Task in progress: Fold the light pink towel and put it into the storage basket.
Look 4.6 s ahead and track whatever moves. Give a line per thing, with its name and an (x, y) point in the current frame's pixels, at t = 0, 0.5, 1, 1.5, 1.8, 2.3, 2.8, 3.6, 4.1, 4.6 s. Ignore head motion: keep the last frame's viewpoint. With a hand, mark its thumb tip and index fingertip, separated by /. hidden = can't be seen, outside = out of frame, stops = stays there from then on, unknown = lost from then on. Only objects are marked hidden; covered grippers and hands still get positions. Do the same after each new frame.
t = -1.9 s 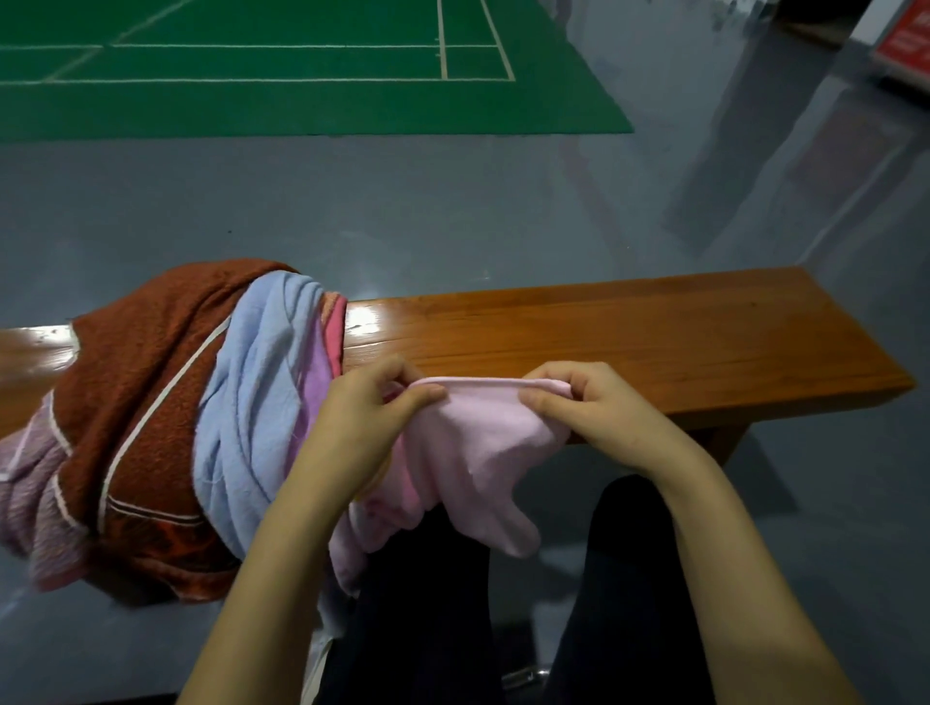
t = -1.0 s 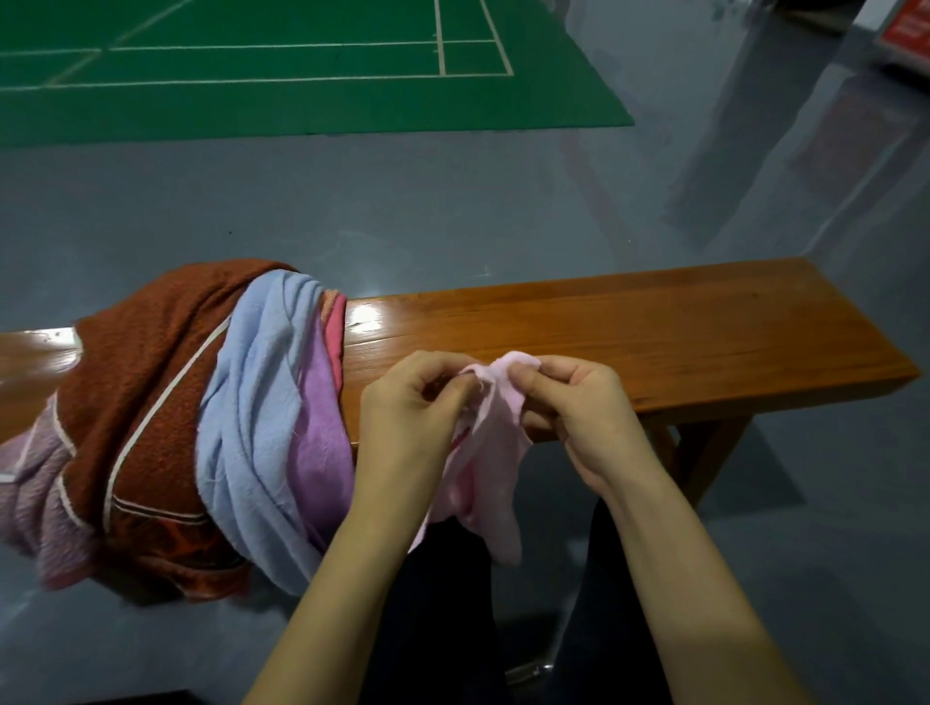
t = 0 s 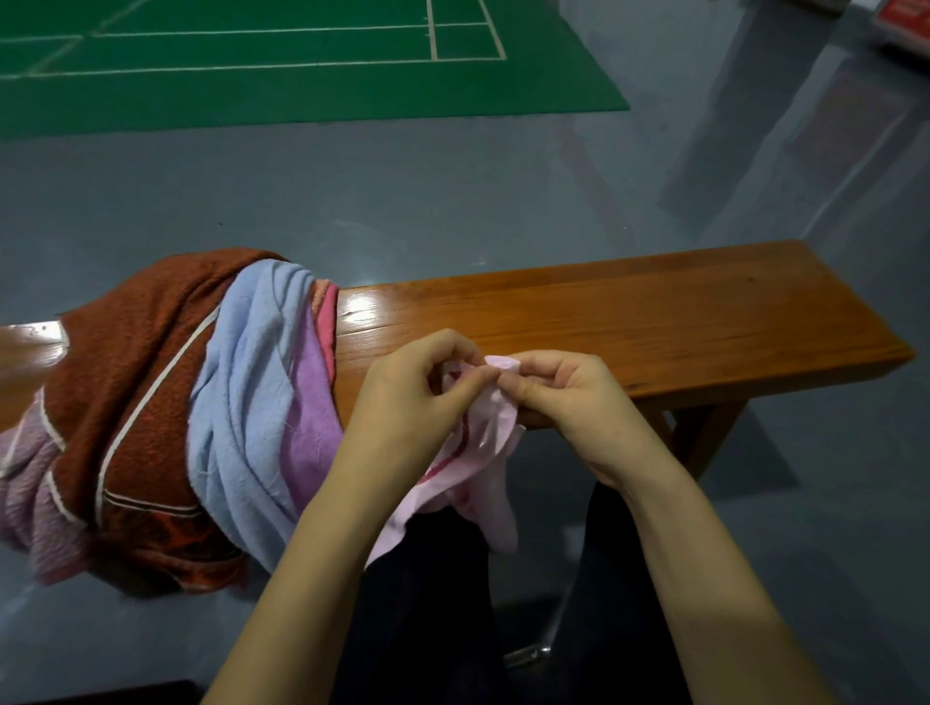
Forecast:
light pink striped towel: (477, 451) (466, 448) (489, 449) (471, 448) (463, 448) (446, 388) (406, 370) (455, 327) (451, 388) (461, 368)
left hand: (495, 368)/(488, 369) (472, 396)/(426, 415) (388, 452)/(347, 478) (331, 429)/(304, 446) (319, 416)/(313, 399) (268, 304)/(257, 304) (31, 124)/(25, 188) (272, 292)/(280, 315) (350, 360)/(347, 376) (348, 328)/(346, 336)
right hand: (496, 377)/(477, 360) (543, 337)/(523, 348) (634, 350)/(615, 356) (643, 354)/(625, 361) (642, 345)/(623, 354) (666, 250)/(650, 265) (825, 48)/(791, 115) (637, 273)/(620, 282) (562, 361)/(571, 338) (379, 358)/(385, 366)

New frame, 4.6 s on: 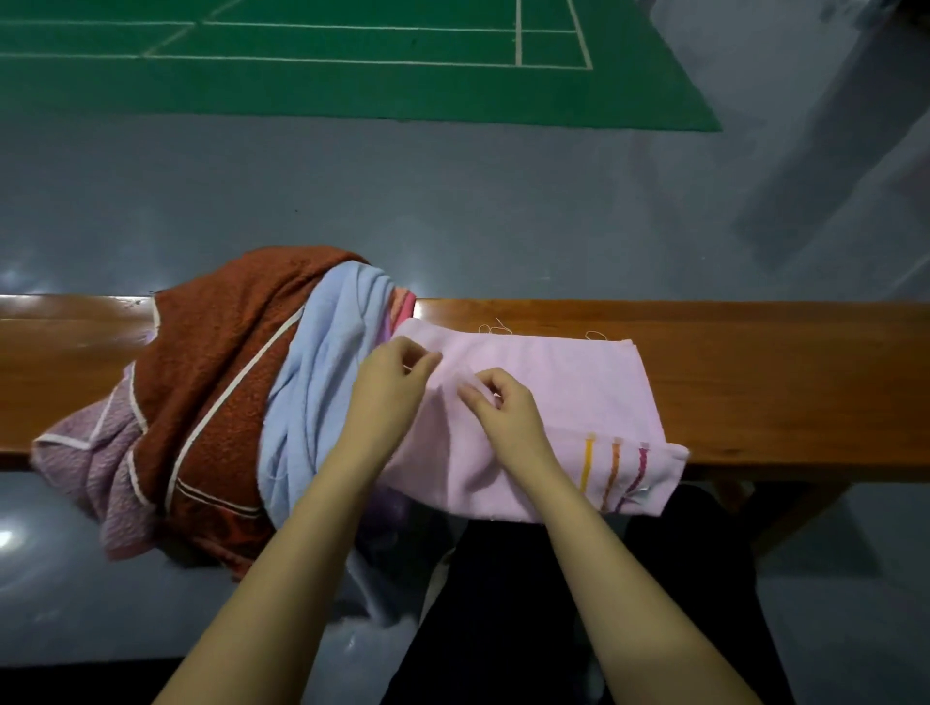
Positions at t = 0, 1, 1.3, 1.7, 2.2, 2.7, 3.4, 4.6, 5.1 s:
light pink striped towel: (545, 407) (536, 402) (505, 424) (580, 456) (589, 464) (603, 451) (655, 414) (545, 453) (522, 434)
left hand: (433, 349)/(427, 356) (432, 322)/(425, 331) (469, 339)/(471, 329) (578, 372)/(583, 365) (568, 407)/(592, 386) (477, 466)/(481, 475) (534, 310)/(518, 312) (475, 407)/(470, 401) (460, 361)/(441, 357)
right hand: (459, 384)/(464, 394) (470, 373)/(471, 381) (507, 367)/(503, 372) (580, 380)/(586, 382) (588, 379)/(586, 379) (671, 350)/(676, 354) (829, 255)/(826, 281) (645, 394)/(634, 398) (601, 357)/(596, 362)

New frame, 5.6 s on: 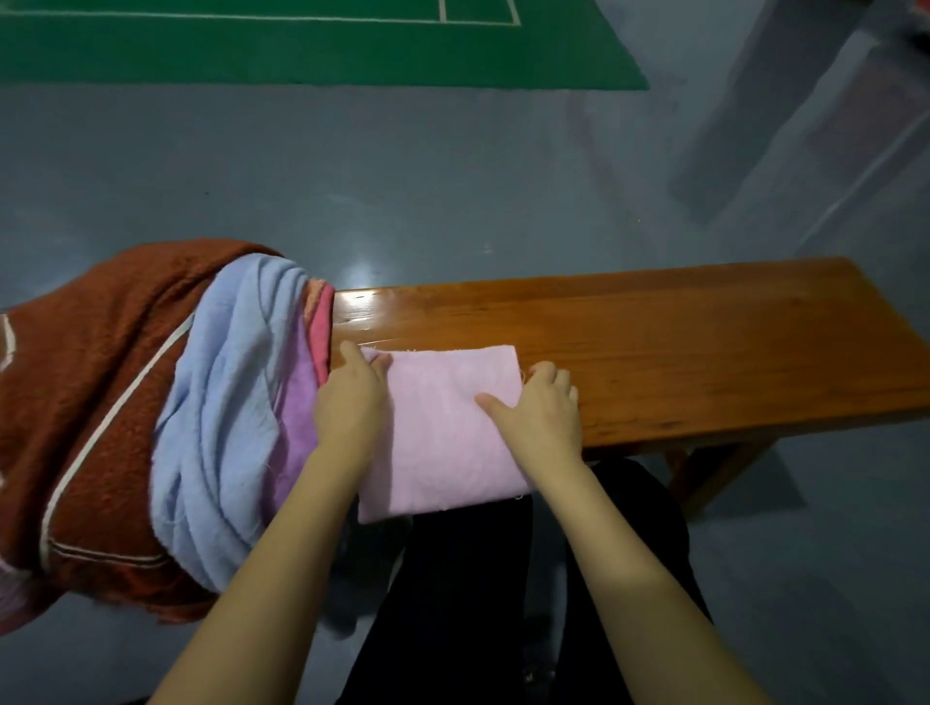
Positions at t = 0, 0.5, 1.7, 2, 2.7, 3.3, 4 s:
light pink striped towel: (443, 430) (454, 424) outside outside outside outside outside
left hand: (383, 351)/(359, 359) (408, 392)/(402, 392) outside outside outside outside outside
right hand: (484, 390)/(534, 373) (499, 383)/(522, 383) outside outside outside outside outside

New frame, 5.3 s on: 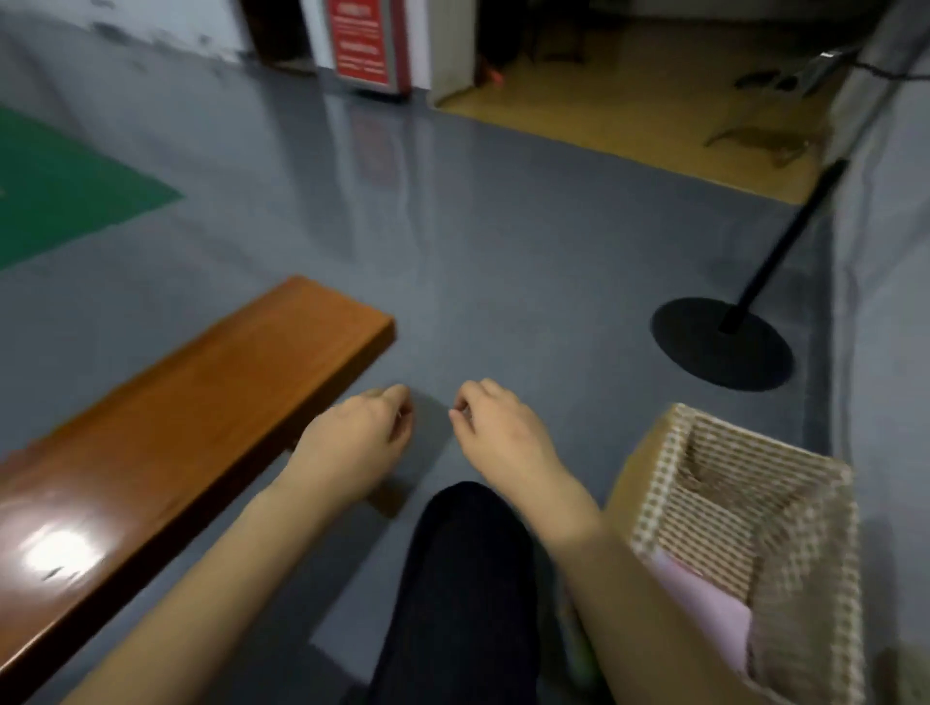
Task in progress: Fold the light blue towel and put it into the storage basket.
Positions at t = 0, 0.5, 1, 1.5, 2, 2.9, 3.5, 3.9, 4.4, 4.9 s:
left hand: (415, 404)/(408, 405) outside outside outside outside outside outside outside outside outside
right hand: (452, 401)/(459, 399) outside outside outside outside outside outside outside outside outside

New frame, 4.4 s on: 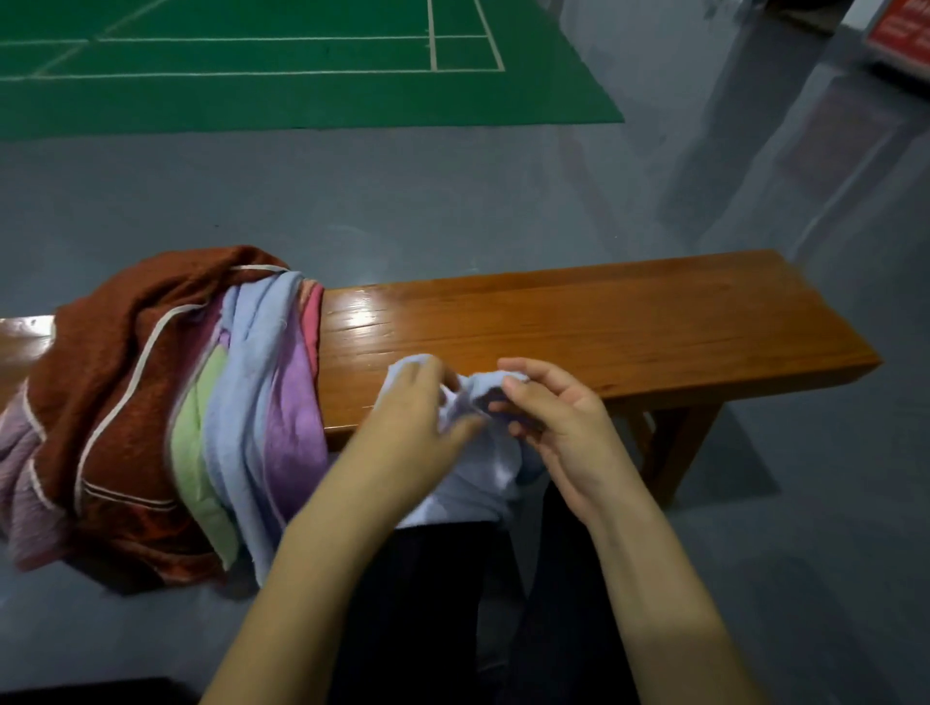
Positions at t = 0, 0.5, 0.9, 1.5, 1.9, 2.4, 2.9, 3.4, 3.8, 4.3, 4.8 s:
light blue towel: (472, 458) (470, 449) (475, 457) (455, 467) (446, 453) (444, 450) (463, 459) (444, 442) (446, 448) (449, 460) (431, 445)
left hand: (476, 417)/(453, 376) (467, 403)/(468, 411) (401, 421)/(407, 408) (419, 430)/(436, 419) (360, 429)/(373, 434) (358, 404)/(361, 428) (475, 416)/(467, 429) (402, 403)/(372, 355) (445, 419)/(435, 436) (473, 428)/(478, 388) (385, 401)/(385, 413)
right hand: (501, 384)/(498, 364) (499, 384)/(508, 386) (537, 367)/(543, 381) (468, 393)/(471, 407) (525, 390)/(526, 404) (513, 389)/(509, 399) (462, 412)/(458, 423) (487, 411)/(493, 418) (450, 427)/(466, 432) (453, 415)/(452, 422) (488, 417)/(491, 421)

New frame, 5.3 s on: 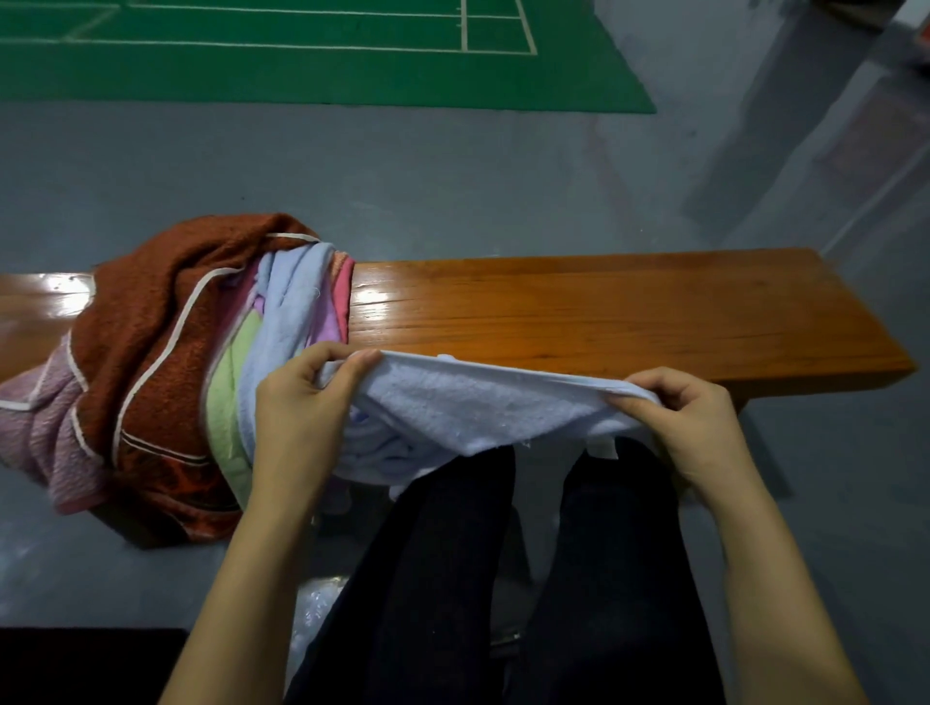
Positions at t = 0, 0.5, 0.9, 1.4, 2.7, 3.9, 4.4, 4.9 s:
light blue towel: (458, 411) (449, 419) (443, 430) (475, 412) (479, 439) (458, 456) (466, 451) (458, 450)
left hand: (374, 349)/(376, 362) (328, 348)/(330, 369) (314, 364)/(321, 328) (464, 404)/(480, 337) (509, 384)/(496, 393) (348, 434)/(307, 457) (323, 409)/(326, 403) (301, 409)/(274, 400)
right hand: (607, 396)/(609, 393) (643, 407)/(637, 398) (588, 380)/(586, 362) (518, 390)/(519, 365) (524, 383)/(507, 365) (657, 412)/(648, 402) (649, 401)/(645, 394) (666, 404)/(660, 394)

